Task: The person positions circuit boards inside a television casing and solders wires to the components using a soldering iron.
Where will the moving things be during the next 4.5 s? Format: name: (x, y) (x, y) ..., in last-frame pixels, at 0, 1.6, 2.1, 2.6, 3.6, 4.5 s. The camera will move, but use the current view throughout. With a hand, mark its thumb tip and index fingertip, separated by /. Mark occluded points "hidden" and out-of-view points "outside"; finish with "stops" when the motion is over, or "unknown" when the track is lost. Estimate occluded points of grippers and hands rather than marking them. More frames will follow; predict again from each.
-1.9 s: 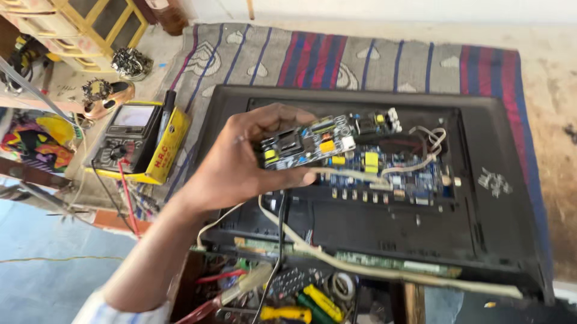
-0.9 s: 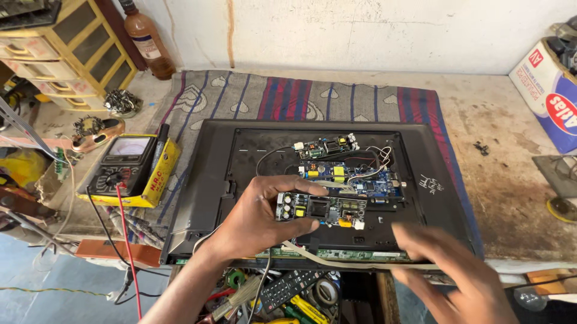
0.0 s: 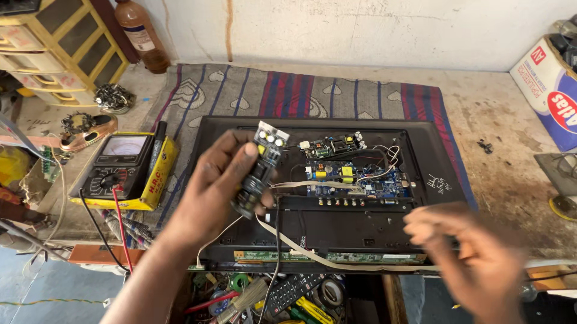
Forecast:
black circuit board: (259, 169) (242, 140) stops
black cable with white connector: (278, 147) (278, 147) (278, 147) (278, 147) (302, 146) (301, 149)
black power plug: (125, 288) (125, 288) (121, 270) (84, 312) hidden hidden
left hand: (259, 152)/(270, 153) (92, 276)/(91, 278) (117, 270)/(114, 277) (99, 314)/(98, 303) (300, 140)/(295, 142) (296, 144)/(300, 144)

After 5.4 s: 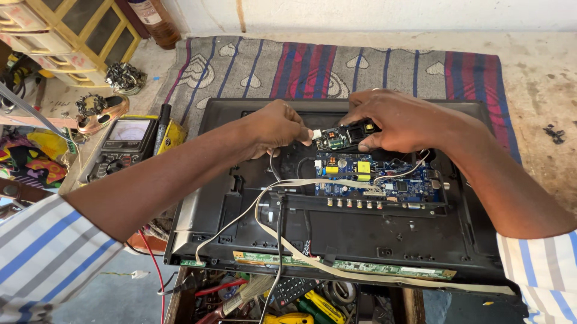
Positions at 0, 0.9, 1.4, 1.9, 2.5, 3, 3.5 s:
black circuit board: hidden (244, 141) (253, 135) (259, 147) (258, 157) (254, 176) (245, 172)
green circuit board with black insulating sheet: (347, 137) (321, 142) (304, 146) hidden hidden hidden hidden
yellow-handled screwdriver: (287, 319) (287, 319) (287, 319) (287, 319) (287, 319) (287, 319) (266, 320)
black cable with white connector: (273, 162) (234, 183) (239, 186) (245, 184) (250, 183) (244, 197) (243, 192)
left hand: (311, 138)/(303, 144) (219, 148)/(224, 159) (224, 157)/(225, 164) (232, 161)/(231, 164) (238, 160)/(230, 168) (229, 172)/(224, 178) (225, 166)/(214, 172)
right hand: (355, 154)/(336, 124) (265, 151)/(242, 118) (287, 140)/(260, 116) (293, 157)/(265, 128) (289, 156)/(266, 140) (284, 168)/(296, 174) outside/(290, 317)

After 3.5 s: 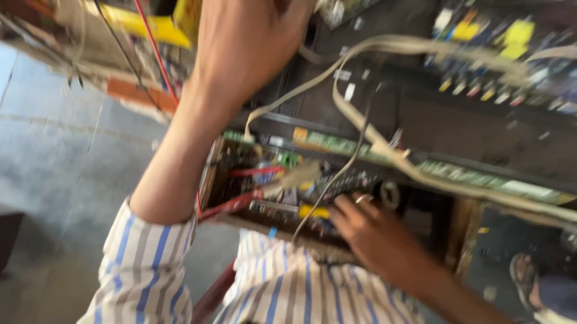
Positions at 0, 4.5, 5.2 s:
yellow-handled screwdriver: (314, 212) hidden outside
black cable with white connector: (311, 56) (361, 18) (361, 18)
left hand: outside/(287, 2) outside outside

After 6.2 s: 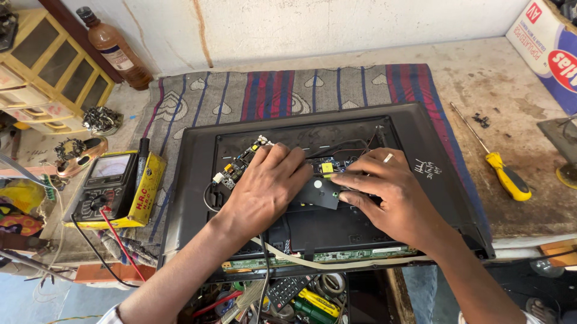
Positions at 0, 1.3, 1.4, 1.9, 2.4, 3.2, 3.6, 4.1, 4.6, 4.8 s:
green circuit board with black insulating sheet: (316, 193) (319, 198) (318, 197) (294, 161) (294, 157) (304, 139) (303, 141) (302, 147) stops
thin white wire pair: (338, 177) (347, 185) (351, 184) (353, 136) (350, 132) (354, 124) (347, 129) (337, 136) (331, 140) (332, 140)
left hand: (295, 183)/(304, 171) (310, 197)/(307, 177) (305, 193)/(302, 178) (279, 159)/(276, 142) (278, 153)/(276, 137) (291, 136)/(283, 125) (289, 135)/(282, 126) (289, 138)/(284, 129) stops
right hand: (342, 201)/(334, 181) (352, 188)/(344, 175) (358, 186)/(347, 170) (390, 145)/(380, 122) (378, 147)/(371, 123) (342, 131)/(336, 107) (339, 130)/(335, 114) (333, 133)/(328, 125) (333, 142)/(327, 130) (333, 144)/(327, 131)

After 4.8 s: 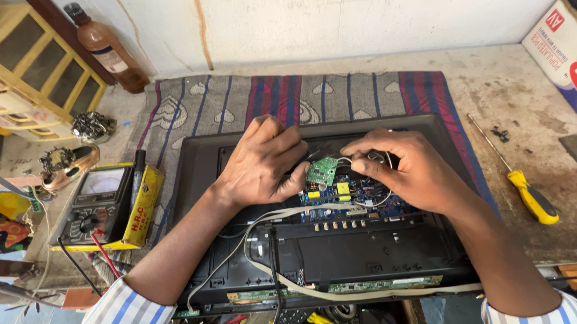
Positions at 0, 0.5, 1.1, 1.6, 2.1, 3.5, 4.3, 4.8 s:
green circuit board with black insulating sheet: (320, 171) (321, 173) (322, 172) (322, 172) (315, 161) (296, 145) (299, 156) (309, 164)
thin white wire pair: (350, 161) (353, 162) (354, 161) (354, 161) (374, 147) (393, 136) (380, 137) (365, 141)
left hand: (307, 167)/(302, 149) (308, 171)/(303, 150) (309, 170)/(304, 148) (308, 169)/(303, 148) (300, 156)/(298, 138) (279, 143)/(277, 128) (286, 153)/(282, 133) (300, 163)/(282, 157)
right hand: (353, 167)/(345, 152) (352, 168)/(345, 158) (353, 168)/(345, 159) (355, 168)/(345, 157) (382, 139)/(365, 131) (409, 136)/(393, 131) (386, 135)/(377, 123) (394, 137)/(383, 121)

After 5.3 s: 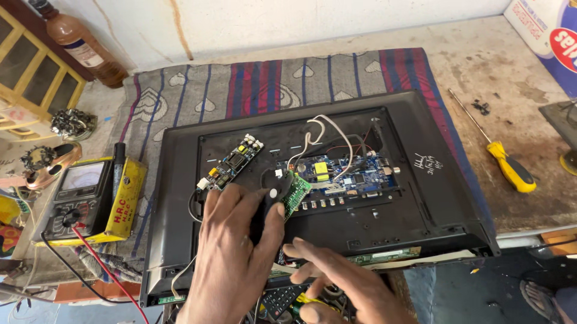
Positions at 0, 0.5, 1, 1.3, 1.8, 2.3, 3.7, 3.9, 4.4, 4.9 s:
green circuit board with black insulating sheet: (284, 198) (306, 235) (359, 224) (349, 218) (343, 208) (351, 200) stops
thin white wire pair: (316, 128) (308, 131) (285, 165) stops
left hand: (276, 211)/(267, 196) (315, 260)/(285, 215) (337, 293)/(330, 223) (309, 251)/(307, 213) (297, 218)/(297, 212) (296, 218)/(292, 210) (299, 222)/(311, 207) (358, 256)/(372, 233) (323, 247)/(327, 236) (296, 218)/(294, 203)
right hand: (304, 304)/(296, 243) (322, 282)/(327, 231) (352, 260)/(367, 198) (359, 224)/(357, 193) (376, 218)/(364, 213) (382, 192)/(389, 152) (476, 273)/(496, 282) (381, 280)/(375, 261) (504, 187)/(504, 178) outside

